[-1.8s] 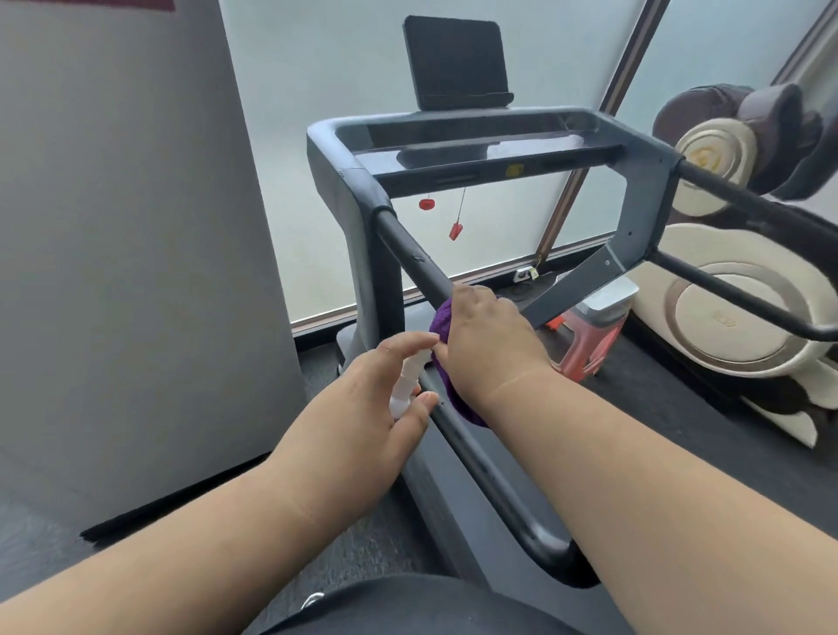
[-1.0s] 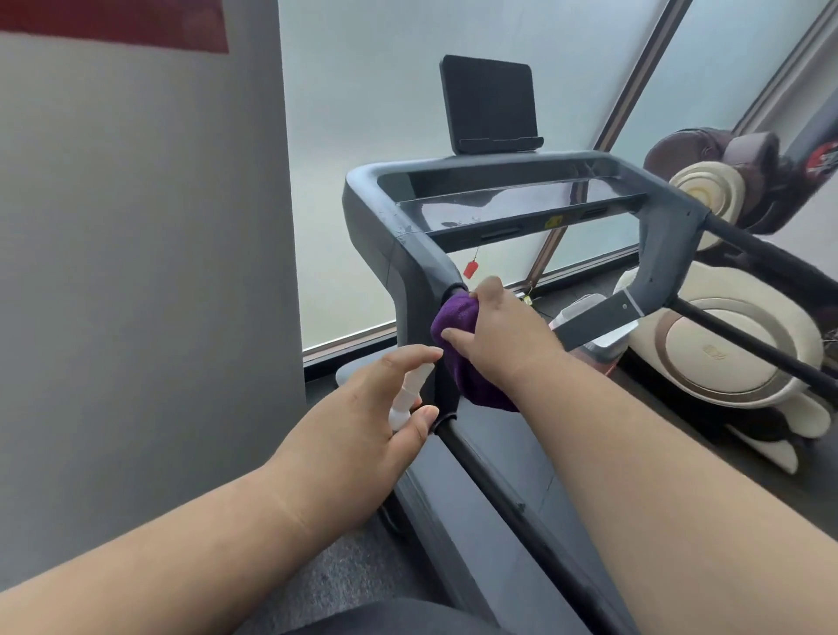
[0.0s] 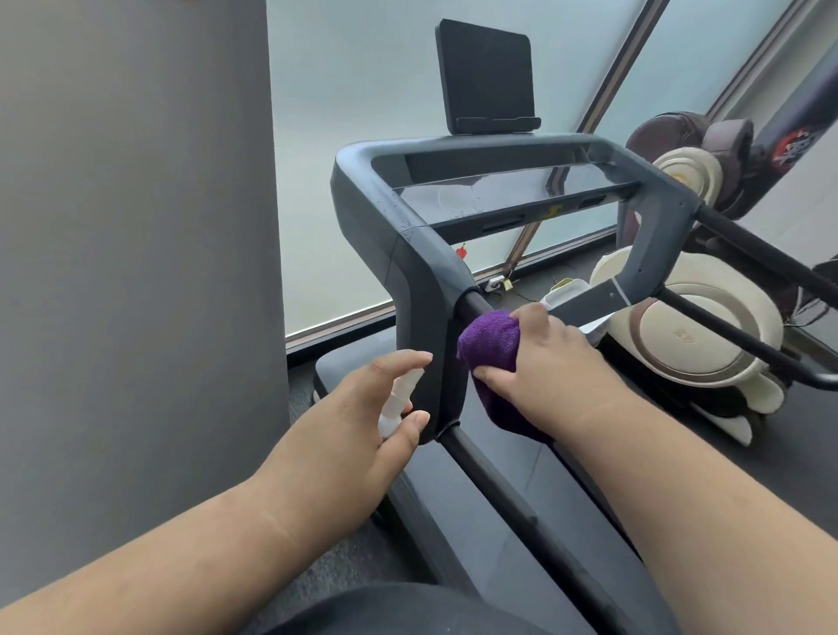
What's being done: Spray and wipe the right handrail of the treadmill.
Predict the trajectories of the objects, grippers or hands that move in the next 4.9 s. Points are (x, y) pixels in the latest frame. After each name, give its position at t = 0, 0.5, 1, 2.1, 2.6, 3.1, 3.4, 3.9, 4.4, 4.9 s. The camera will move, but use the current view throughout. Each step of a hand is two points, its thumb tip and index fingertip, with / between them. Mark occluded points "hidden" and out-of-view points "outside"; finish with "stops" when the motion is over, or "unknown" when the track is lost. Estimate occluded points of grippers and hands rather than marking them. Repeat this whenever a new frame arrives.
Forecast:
small white spray bottle: (393, 411) (381, 413) (387, 412) (446, 462) outside outside outside outside outside outside
purple cleaning cloth: (494, 356) (472, 339) (456, 331) (470, 338) (566, 442) (714, 606) outside outside outside outside
left hand: (427, 422)/(436, 363) (415, 427)/(425, 368) (418, 422)/(424, 364) (480, 474)/(493, 409) outside/(670, 569) outside outside outside outside outside
right hand: (476, 367)/(519, 328) (455, 349)/(495, 301) (438, 341)/(481, 293) (461, 351)/(487, 296) (548, 448)/(580, 390) (698, 616)/(725, 530) outside outside outside outside

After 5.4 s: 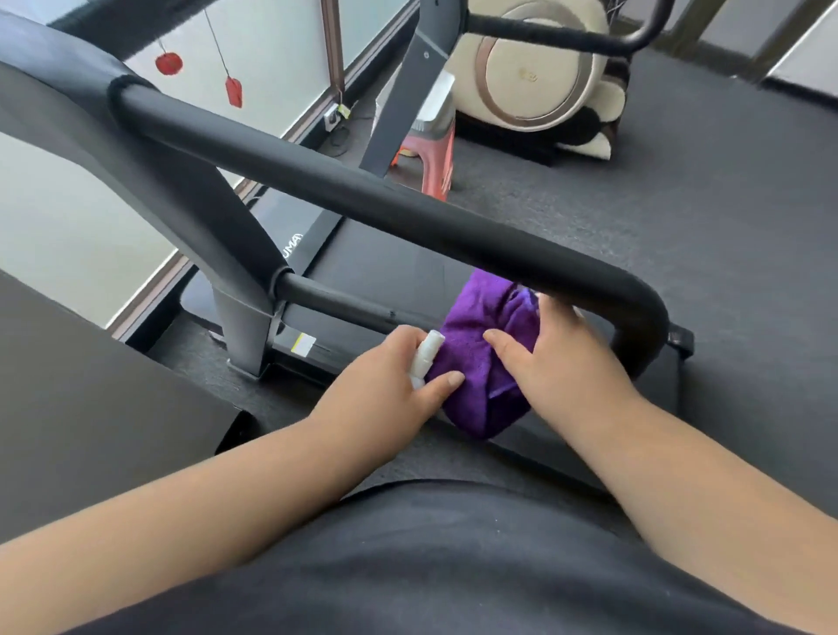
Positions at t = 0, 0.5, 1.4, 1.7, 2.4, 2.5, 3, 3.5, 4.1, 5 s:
small white spray bottle: (420, 367) (413, 367) (300, 388) (247, 403) (198, 403) (188, 401) (182, 386) (219, 401) (385, 370) (388, 382)
purple cleaning cloth: (487, 354) (462, 357) (386, 326) (341, 315) (302, 308) (286, 307) (327, 314) (291, 302) (448, 334) (502, 354)
left hand: (459, 376)/(428, 358) (430, 376)/(419, 367) (339, 389)/(326, 341) (287, 402)/(267, 352) (238, 398)/(216, 351) (230, 396)/(207, 349) (223, 386)/(204, 336) (263, 403)/(244, 348) (417, 385)/(423, 334) (419, 399)/(426, 347)
right hand: (486, 332)/(521, 291) (440, 389)/(459, 318) (388, 368)/(386, 317) (340, 342)/(352, 304) (299, 328)/(311, 281) (281, 323)/(295, 277) (326, 335)/(338, 292) (288, 319)/(302, 270) (425, 363)/(432, 311) (451, 375)/(450, 312)

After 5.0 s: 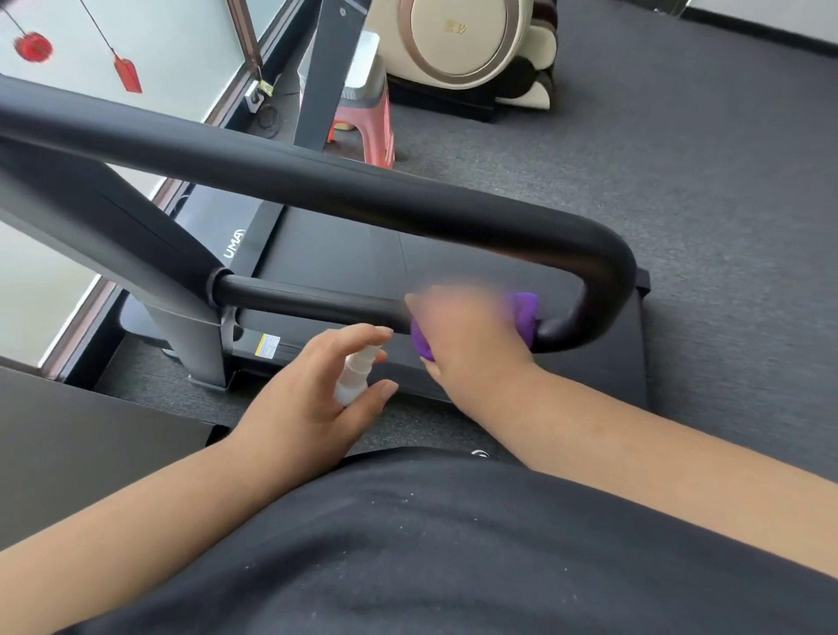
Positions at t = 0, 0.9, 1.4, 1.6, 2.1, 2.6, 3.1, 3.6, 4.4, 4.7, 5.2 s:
small white spray bottle: (352, 380) (384, 390) (364, 391) (352, 390) (268, 412) (245, 448) (211, 450) (223, 456) (466, 461) (485, 486) (473, 504)
purple cleaning cloth: (471, 325) (477, 324) (399, 318) (415, 323) (347, 321) (231, 318) (289, 317) (235, 311) (442, 319) (466, 330) (474, 429)
left hand: (390, 392)/(387, 334) (421, 397)/(423, 339) (400, 392)/(397, 335) (388, 390)/(383, 332) (307, 403)/(283, 352) (280, 436)/(253, 389) (251, 434)/(218, 383) (258, 443)/(238, 392) (500, 460)/(499, 403) (523, 485)/(514, 423) (507, 496)/(493, 436)
right hand: (423, 356)/(411, 290) (468, 332)/(475, 290) (399, 360)/(397, 292) (422, 370)/(416, 293) (350, 350)/(329, 276) (213, 322)/(227, 258) (285, 344)/(301, 281) (234, 329)/(240, 271) (474, 360)/(428, 315) (497, 379)/(448, 339) (507, 439)/(456, 403)

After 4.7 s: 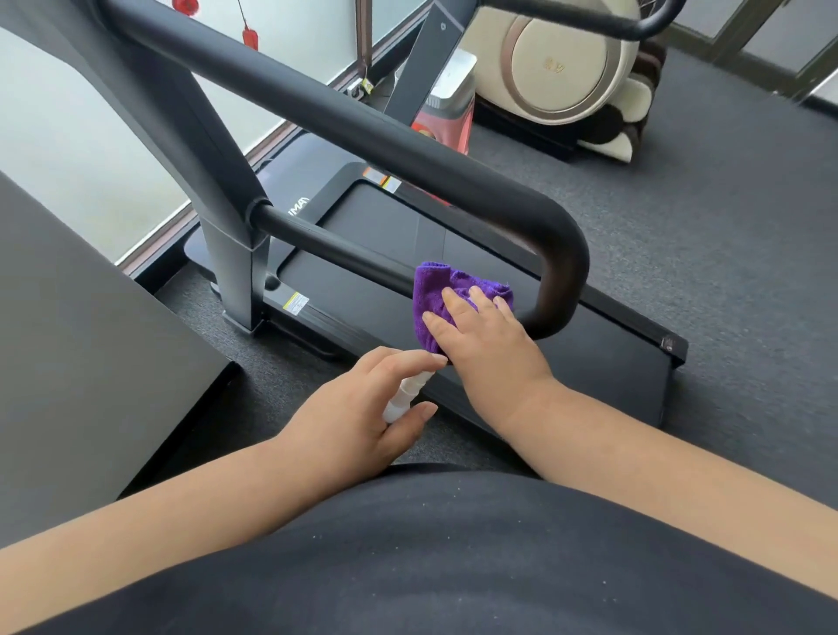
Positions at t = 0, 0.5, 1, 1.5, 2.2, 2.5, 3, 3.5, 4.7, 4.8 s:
small white spray bottle: (399, 401) (384, 410) (392, 399) (405, 405) (382, 507) (265, 416) (200, 240) (284, 228) (402, 284) (373, 280)
purple cleaning cloth: (445, 297) (426, 385) (461, 318) (455, 311) (436, 335) (430, 304) (268, 316) (298, 337) (408, 386) (423, 336)
left hand: (433, 411)/(441, 357) (416, 416)/(418, 360) (424, 406)/(427, 348) (436, 406)/(442, 353) (421, 498)/(418, 443) (305, 411)/(297, 357) (231, 245)/(225, 204) (299, 237)/(300, 206) (425, 297)/(427, 257) (399, 294)/(398, 252)
right hand: (461, 350)/(426, 300) (455, 405)/(417, 357) (465, 370)/(431, 331) (490, 350)/(448, 323) (456, 362)/(430, 309) (425, 307)/(429, 268) (282, 339)/(264, 298) (306, 355)/(295, 315) (419, 412)/(407, 360) (438, 377)/(430, 316)

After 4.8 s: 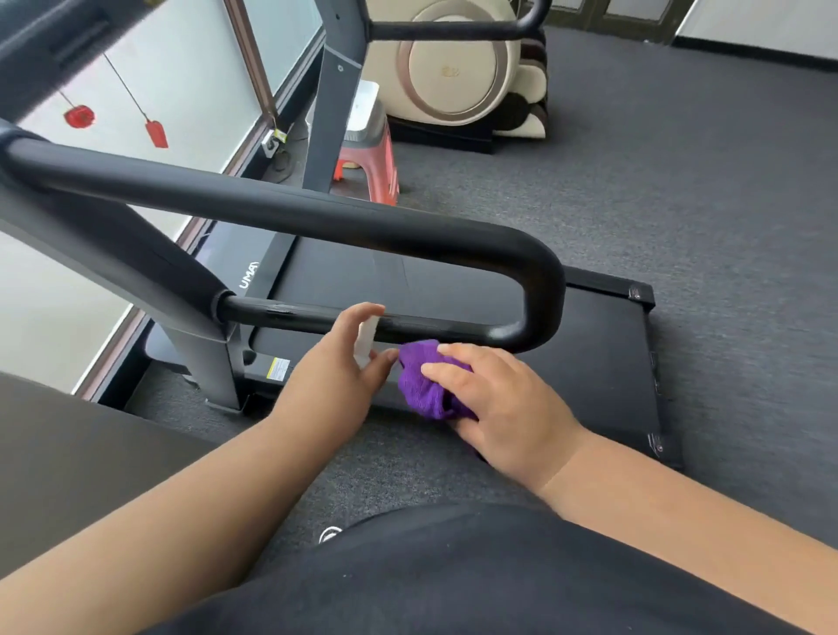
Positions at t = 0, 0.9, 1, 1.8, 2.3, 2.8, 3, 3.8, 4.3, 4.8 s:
small white spray bottle: (364, 344) (306, 416) (308, 419) (229, 404) (152, 389) (139, 393) (124, 388) (301, 371) (268, 389) (281, 377)
purple cleaning cloth: (429, 382) (387, 338) (416, 346) (268, 330) (247, 345) (266, 335) (238, 334) (414, 340) (362, 322) (358, 320)
left hand: (394, 349)/(380, 310) (338, 417)/(323, 375) (339, 418)/(324, 376) (260, 402)/(240, 361) (189, 388)/(167, 346) (174, 388)/(156, 347) (162, 385)/(146, 343) (329, 383)/(329, 338) (301, 402)/(301, 357) (313, 396)/(316, 350)
right hand: (457, 417)/(431, 363) (393, 364)/(384, 313) (403, 365)/(408, 310) (276, 357)/(263, 288) (228, 344)/(243, 300) (248, 342)/(267, 309) (219, 334)/(241, 302) (424, 360)/(412, 312) (370, 350)/(357, 294) (385, 364)/(352, 304)

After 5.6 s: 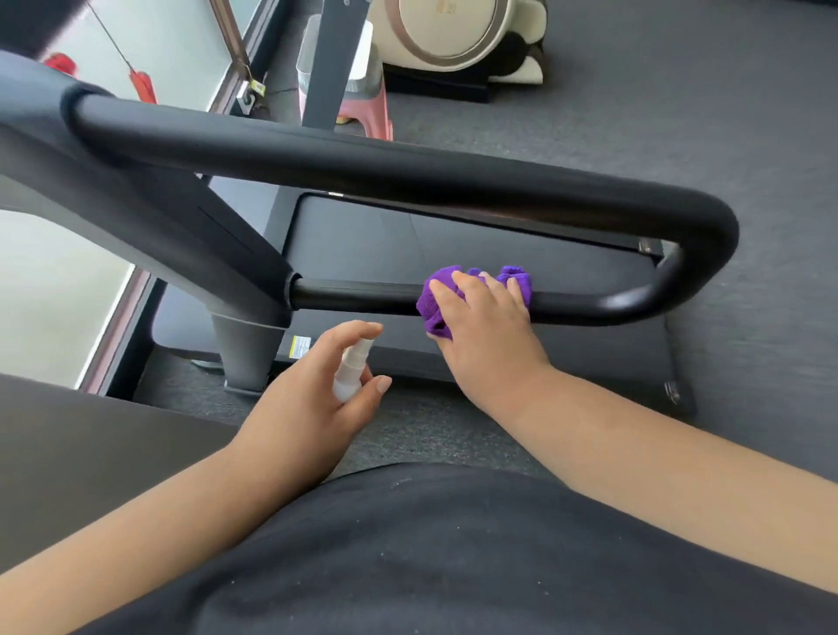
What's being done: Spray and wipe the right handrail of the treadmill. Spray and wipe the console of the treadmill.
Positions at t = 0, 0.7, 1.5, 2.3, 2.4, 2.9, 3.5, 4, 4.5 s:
small white spray bottle: (350, 374) (311, 413) (587, 410) outside outside (824, 66) outside outside outside
purple cleaning cloth: (452, 296) (334, 303) (592, 397) outside outside outside outside outside outside
left hand: (384, 390)/(384, 337) (351, 424)/(353, 374) (614, 424)/(630, 377) outside outside (806, 101)/outside outside outside outside
right hand: (436, 330)/(438, 282) (347, 351)/(315, 317) (604, 401)/(581, 352) outside outside (832, 122)/(804, 117) outside outside outside

